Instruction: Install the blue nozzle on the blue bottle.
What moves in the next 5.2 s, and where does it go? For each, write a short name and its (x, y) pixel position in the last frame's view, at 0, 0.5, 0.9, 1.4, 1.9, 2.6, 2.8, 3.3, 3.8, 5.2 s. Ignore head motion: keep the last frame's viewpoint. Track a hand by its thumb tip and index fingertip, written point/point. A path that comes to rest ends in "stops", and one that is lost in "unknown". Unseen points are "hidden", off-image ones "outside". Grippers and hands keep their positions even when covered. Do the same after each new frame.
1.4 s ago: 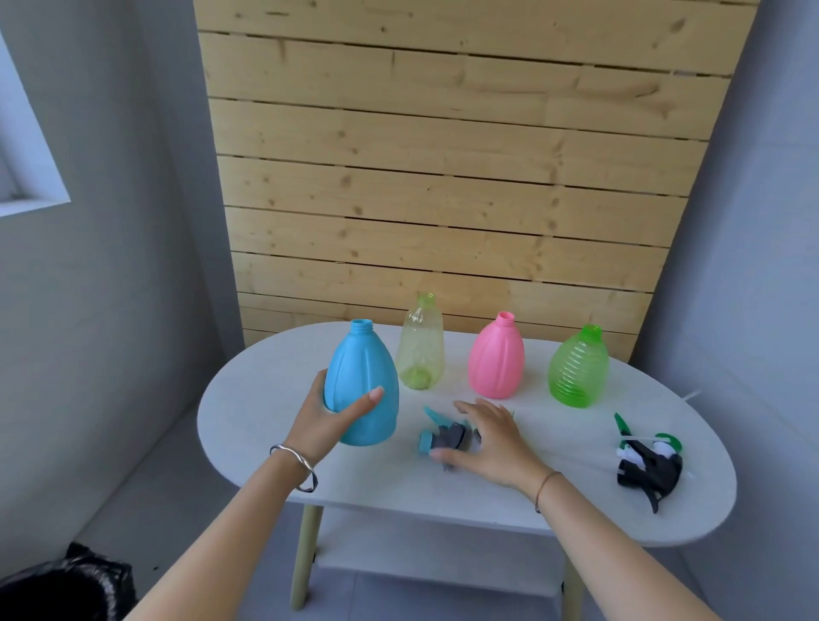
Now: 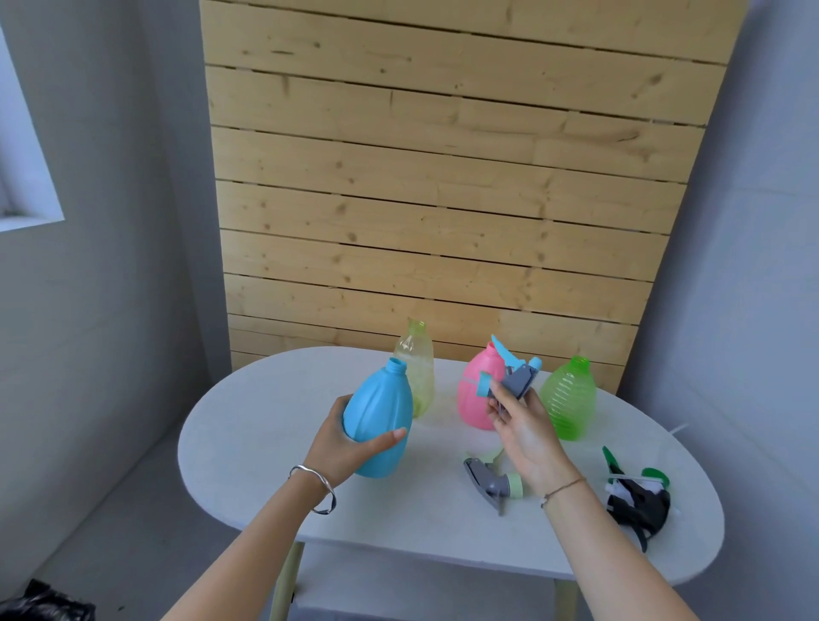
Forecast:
blue plastic bottle: (379, 417) (373, 419) (379, 423) (409, 433) (410, 429) (411, 421) (417, 423) (415, 400) (415, 402) (334, 368)
blue and gray spray nozzle: (513, 376) (523, 360) (531, 356) (479, 365) (480, 365) (483, 364) (485, 366) (493, 362) (491, 363) (380, 301)
left hand: (403, 432)/(369, 394) (400, 435)/(362, 398) (404, 443)/(367, 398) (428, 465)/(397, 403) (426, 449)/(389, 381) (384, 383)/(394, 404) (378, 385)/(405, 417) (391, 384)/(397, 386) (385, 377)/(399, 381) (287, 352)/(310, 358)
right hand: (490, 384)/(494, 375) (513, 367)/(508, 355) (521, 363)/(514, 351) (468, 378)/(465, 362) (450, 391)/(453, 376) (458, 392)/(456, 381) (460, 387)/(461, 384) (468, 376)/(466, 370) (466, 377)/(462, 370) (361, 324)/(361, 311)

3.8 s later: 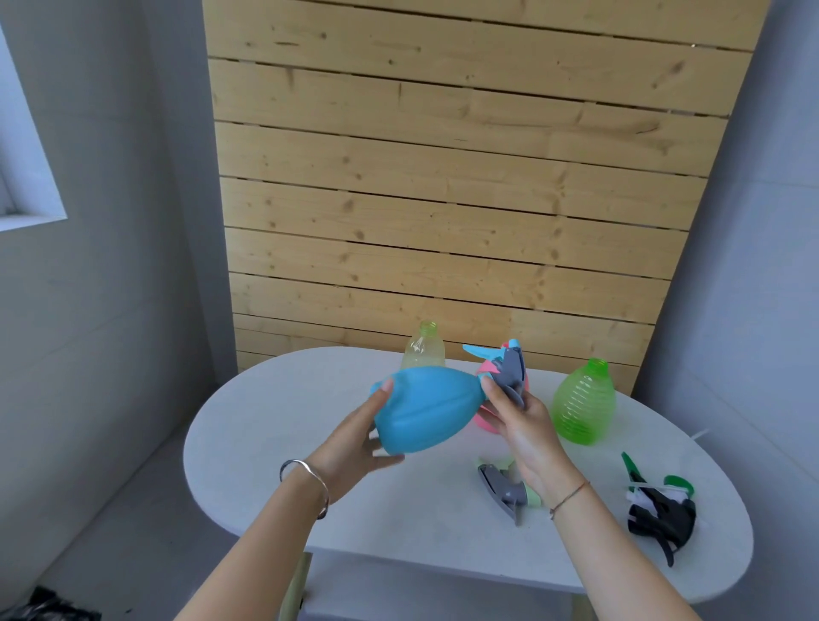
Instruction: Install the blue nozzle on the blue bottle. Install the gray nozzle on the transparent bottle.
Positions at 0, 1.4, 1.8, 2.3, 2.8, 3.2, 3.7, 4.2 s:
blue plastic bottle: (427, 407) (344, 372) stops
blue and gray spray nozzle: (508, 368) (394, 303) (356, 302) (345, 311) stops
transparent yellowish bottle: (425, 350) (425, 350) (425, 350) (425, 350) (425, 350) (425, 350) (378, 367) (460, 416)
left hand: (398, 383)/(411, 386) (295, 356)/(318, 361) (282, 375)/(286, 380) (290, 378)/(295, 379) (298, 379)/(303, 379) (315, 373)/(324, 378) (396, 381)/(372, 362) (471, 449)/(447, 390)
right hand: (481, 382)/(476, 373) (372, 327)/(372, 313) (344, 333)/(346, 316) (336, 340)/(338, 324) (339, 342)/(351, 317) (407, 324)/(423, 305) (427, 327)/(434, 316) (505, 395)/(502, 381)

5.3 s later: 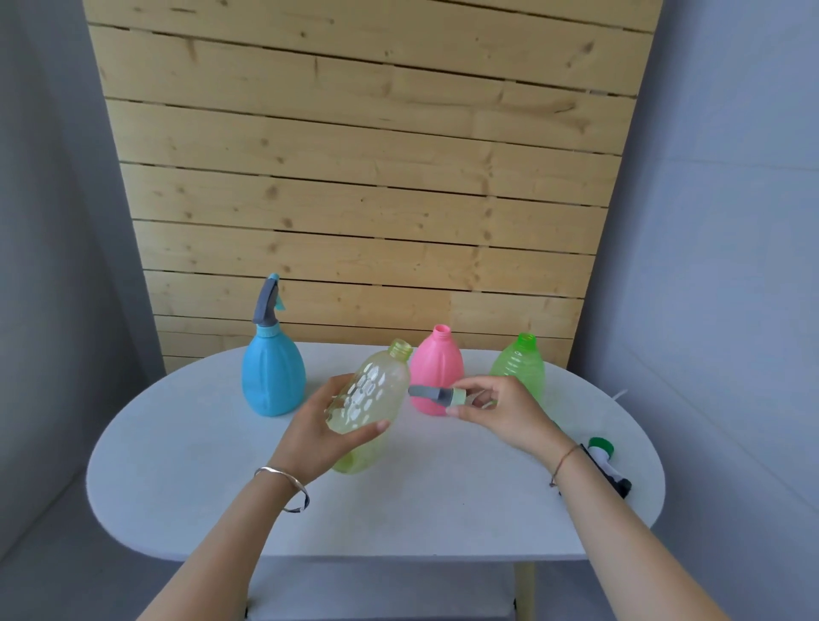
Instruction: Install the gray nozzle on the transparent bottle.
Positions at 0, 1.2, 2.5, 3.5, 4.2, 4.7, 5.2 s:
transparent yellowish bottle: (369, 402) (361, 407) (370, 406) (381, 427) (374, 434) (365, 432) (366, 428)
gray and pale green spray nozzle: (438, 396) (549, 249) (438, 312) (397, 325) (381, 336) (380, 339) (376, 341)
left hand: (385, 424)/(364, 378) (381, 429)/(351, 383) (389, 427)/(367, 381) (405, 444)/(383, 393) (396, 442)/(374, 390) (380, 320)/(386, 328) (386, 332)/(381, 332)
right hand: (446, 409)/(447, 386) (528, 275)/(517, 264) (415, 343)/(413, 322) (392, 359)/(388, 347) (374, 377)/(368, 359) (375, 380)/(366, 356) (371, 374)/(368, 359)

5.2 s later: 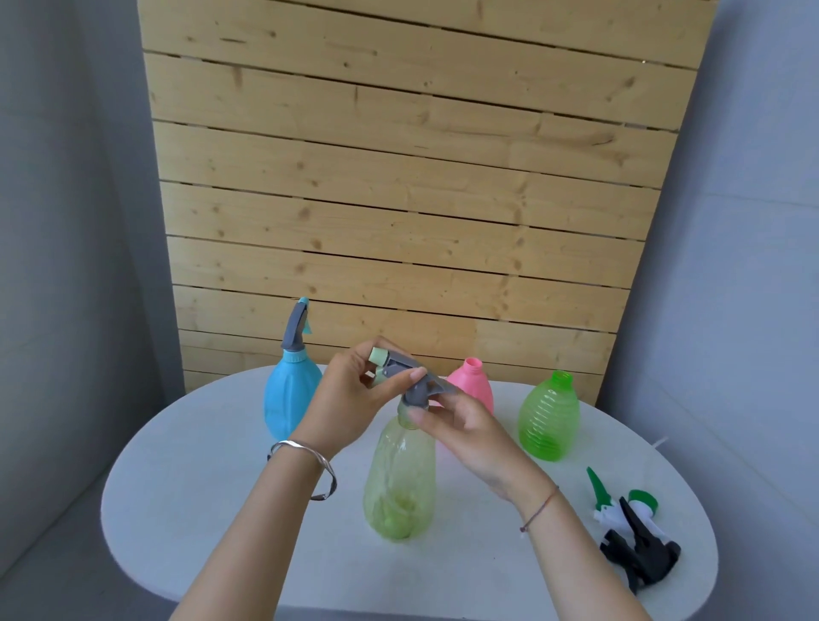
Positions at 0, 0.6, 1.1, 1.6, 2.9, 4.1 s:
gray and pale green spray nozzle: (412, 379) (406, 378) (406, 379) (406, 380) (405, 381) (444, 338)
left hand: (424, 371)/(418, 370) (420, 372)/(412, 368) (418, 372)/(409, 370) (419, 374)/(408, 372) (415, 370)/(406, 368) (426, 476)/(415, 427)
right hand: (403, 412)/(399, 395) (398, 415)/(400, 391) (395, 415)/(392, 393) (394, 412)/(396, 387) (399, 416)/(402, 396) (440, 375)/(425, 359)

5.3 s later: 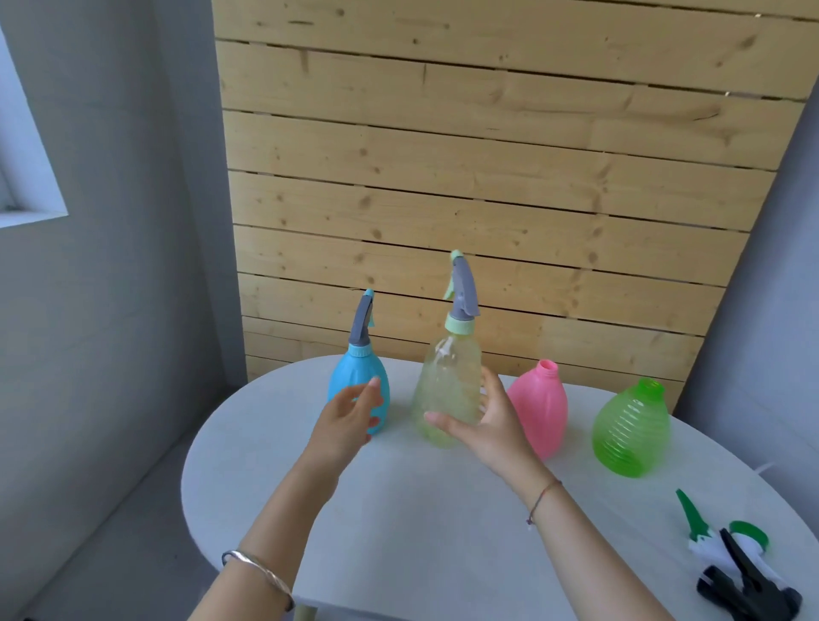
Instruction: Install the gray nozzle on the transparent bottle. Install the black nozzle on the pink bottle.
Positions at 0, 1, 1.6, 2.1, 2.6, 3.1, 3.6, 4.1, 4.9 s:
gray and pale green spray nozzle: (462, 291) (459, 321) stops
pink plastic bottle: (539, 408) (539, 408) (539, 408) (533, 416) (580, 492) (592, 499) (585, 498) (550, 466) (491, 464)
black spray nozzle: (751, 590) (751, 590) (751, 590) (751, 590) (751, 590) (746, 600) (732, 587) (756, 503) (706, 442)
left hand: (379, 377)/(383, 386) (394, 414)/(382, 409) (427, 417)/(428, 418) (534, 467)/(483, 390) (610, 557)/(559, 445) (623, 558)/(565, 453) (617, 557)/(561, 453) (578, 519)/(522, 422) (506, 521)/(476, 418)
right hand: (422, 415)/(458, 364) (418, 422)/(459, 382) (522, 358)/(553, 327) (552, 373)/(556, 359) (693, 461)/(684, 448) (723, 600)/(751, 571) (697, 593)/(747, 575) (729, 499)/(735, 497) (720, 416)/(691, 415)

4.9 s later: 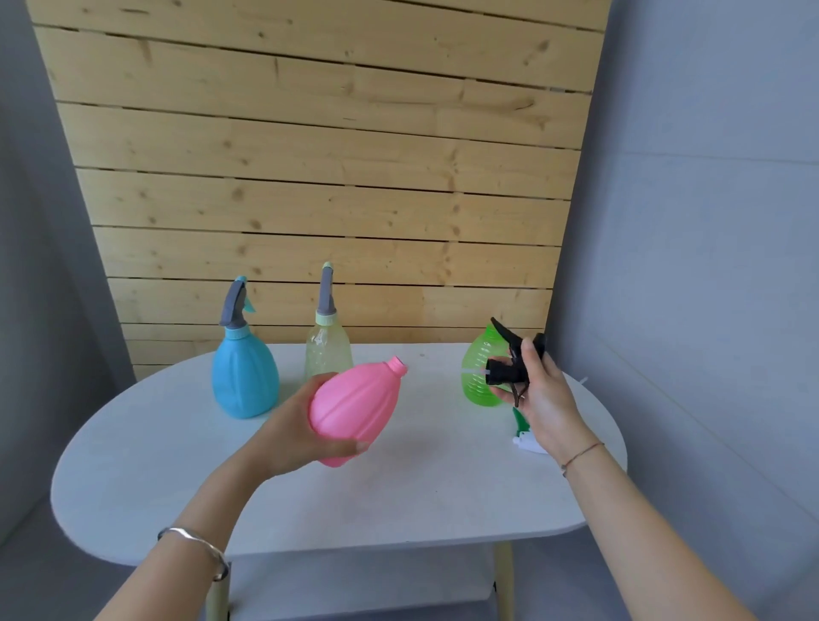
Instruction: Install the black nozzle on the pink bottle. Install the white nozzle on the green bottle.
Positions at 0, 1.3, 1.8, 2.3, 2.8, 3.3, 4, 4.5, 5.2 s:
pink plastic bottle: (354, 407) (351, 385) (355, 379) (364, 383) (361, 379) (405, 343) (403, 378) stops
black spray nozzle: (516, 360) (432, 331) (437, 334) (438, 325) (427, 316) (457, 286) (407, 313) stops
left hand: (366, 449)/(345, 374) (324, 368)/(329, 369) (338, 380)/(315, 341) (329, 365)/(343, 367) (321, 362)/(346, 373) (330, 377)/(333, 380) (334, 391)/(338, 391) (341, 391)/(346, 391) (381, 391)/(384, 389)
right hand: (523, 338)/(506, 342) (405, 358)/(407, 347) (415, 351)/(413, 346) (420, 342)/(413, 328) (407, 327)/(401, 323) (398, 330)/(426, 312) (386, 376)/(407, 337) (396, 370)/(420, 330) (479, 346)/(479, 331)

